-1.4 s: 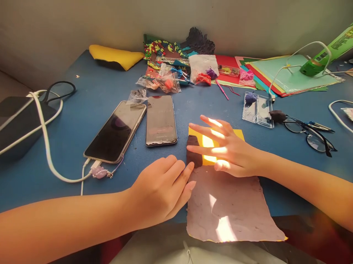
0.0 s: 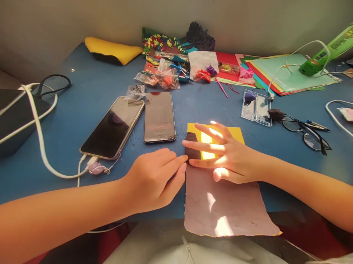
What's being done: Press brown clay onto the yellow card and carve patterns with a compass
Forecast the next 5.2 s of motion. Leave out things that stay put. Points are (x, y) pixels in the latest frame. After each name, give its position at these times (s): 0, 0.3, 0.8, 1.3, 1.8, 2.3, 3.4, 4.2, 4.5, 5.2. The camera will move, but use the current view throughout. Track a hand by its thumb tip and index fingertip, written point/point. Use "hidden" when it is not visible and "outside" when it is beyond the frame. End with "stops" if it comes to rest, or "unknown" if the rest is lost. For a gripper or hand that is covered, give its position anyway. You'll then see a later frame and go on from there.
blue and silver drawing compass: (181, 71) (181, 71) (181, 71) (181, 71) (181, 71) (181, 71) (198, 58) (222, 99) (222, 165) (204, 123)
blue-purple clay ball: (249, 96) (249, 96) (249, 96) (247, 96) (245, 97) hidden (223, 92) stops
left hand: (182, 165)/(189, 162) (185, 170)/(192, 166) (195, 170)/(204, 151) (208, 172)/(209, 152) (206, 176)/(206, 154) (205, 186)/(211, 156) (200, 181)/(205, 163) (188, 157)/(198, 142) (196, 168)/(206, 168) (181, 143)/(180, 163)
right hand: (209, 180)/(188, 167) (210, 167)/(186, 160) (233, 130)/(194, 123) (244, 102)/(233, 109) (255, 91)/(247, 97) (221, 82)/(218, 84) (216, 60)/(213, 71) (210, 107)/(212, 117) (202, 173)/(221, 173) (204, 140)/(217, 117)

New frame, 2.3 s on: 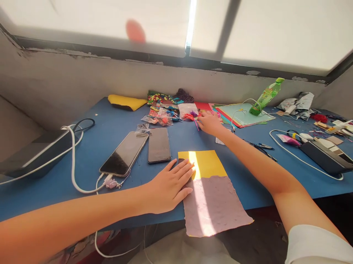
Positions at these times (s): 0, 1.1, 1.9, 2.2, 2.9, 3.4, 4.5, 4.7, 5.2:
blue and silver drawing compass: (173, 113) (183, 109) (197, 131) (195, 164) (186, 144) (200, 161) (203, 147) (204, 149) (202, 150)
left hand: (192, 189)/(196, 169) (188, 186)/(192, 175) (178, 165)/(184, 155) (183, 170)/(190, 171) (174, 155)/(174, 169) (178, 159)/(182, 168) (175, 176)/(183, 167) stops
right hand: (198, 121)/(197, 122) (193, 111)/(193, 115) (191, 136)/(193, 142) (186, 170)/(197, 171) (186, 152)/(193, 141) (178, 166)/(171, 154) (182, 147)/(193, 162) (182, 149)/(192, 159) (182, 150)/(193, 159)

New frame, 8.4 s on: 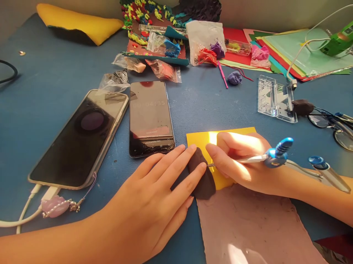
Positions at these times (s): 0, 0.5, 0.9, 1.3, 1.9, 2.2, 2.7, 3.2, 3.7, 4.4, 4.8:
right hand: (204, 147)/(236, 159) (208, 144)/(237, 160) (202, 137)/(233, 156) (199, 139)/(230, 157) (202, 141)/(228, 159) (203, 144)/(230, 157) (205, 144)/(237, 158) (210, 141)/(235, 160) (211, 141)/(239, 159) (209, 139)/(235, 156) (204, 141)/(234, 156)

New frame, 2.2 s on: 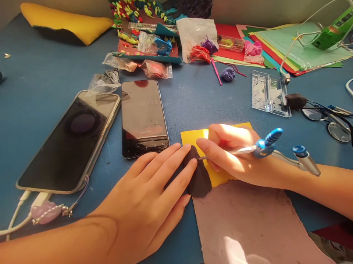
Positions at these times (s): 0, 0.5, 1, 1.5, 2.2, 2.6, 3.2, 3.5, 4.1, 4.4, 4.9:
blue and silver drawing compass: (263, 148) (265, 148) (271, 146) (267, 147) (267, 146) (265, 147) (271, 146) (267, 155) (253, 166) (254, 165) (256, 163)
left hand: (179, 190)/(198, 162) (178, 192)/(201, 164) (178, 190)/(197, 165) (179, 193)/(199, 166) (179, 192)/(199, 166) (178, 192)/(199, 166) (173, 199)/(192, 179) (175, 219)/(188, 201) (177, 220)/(190, 199) (178, 216)/(190, 196) (176, 218)/(187, 198)
right hand: (195, 142)/(224, 154) (198, 142)/(230, 154) (203, 138)/(229, 156) (204, 139)/(232, 155) (201, 136)/(228, 153) (196, 139)/(227, 152) (196, 142)/(225, 154) (190, 146)/(221, 165) (183, 156)/(207, 169) (184, 155)/(211, 169) (189, 153)/(217, 167)

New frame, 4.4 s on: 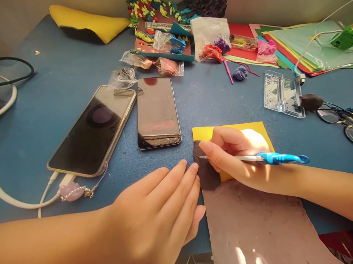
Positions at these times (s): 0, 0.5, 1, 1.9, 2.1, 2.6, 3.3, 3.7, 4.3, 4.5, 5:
blue and silver drawing compass: (268, 158) (271, 157) (272, 159) (267, 168) (276, 154) (273, 156) (269, 162) (272, 160) (269, 164) (266, 166) (268, 161)
right hand: (198, 147)/(222, 162) (201, 146)/(229, 161) (199, 151)/(230, 165) (198, 163)/(226, 171) (201, 147)/(229, 163) (200, 145)/(228, 161) (197, 155)/(225, 162) (199, 151)/(232, 161) (197, 160)/(223, 170) (196, 164)/(221, 171) (196, 154)/(223, 165)

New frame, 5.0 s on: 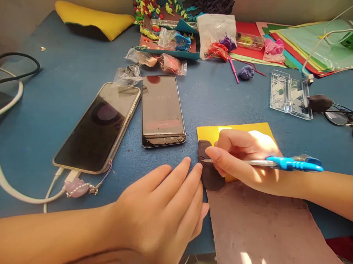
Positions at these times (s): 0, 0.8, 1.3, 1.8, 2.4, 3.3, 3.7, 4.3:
blue and silver drawing compass: (279, 163) (278, 165) (279, 164) (305, 151) (311, 162) (305, 166) (309, 169) (307, 165)
left hand: (195, 204)/(200, 188) (194, 206)/(201, 190) (192, 205)/(200, 190) (193, 206)/(202, 189) (204, 211)/(219, 186) (200, 207)/(214, 186) (202, 208)/(213, 186) (204, 210)/(214, 188)
right hand: (202, 153)/(229, 165) (201, 156)/(227, 168) (202, 157)/(229, 168) (219, 137)/(247, 164) (223, 144)/(251, 165) (220, 150)/(251, 167) (221, 149)/(250, 169) (221, 147)/(250, 168)

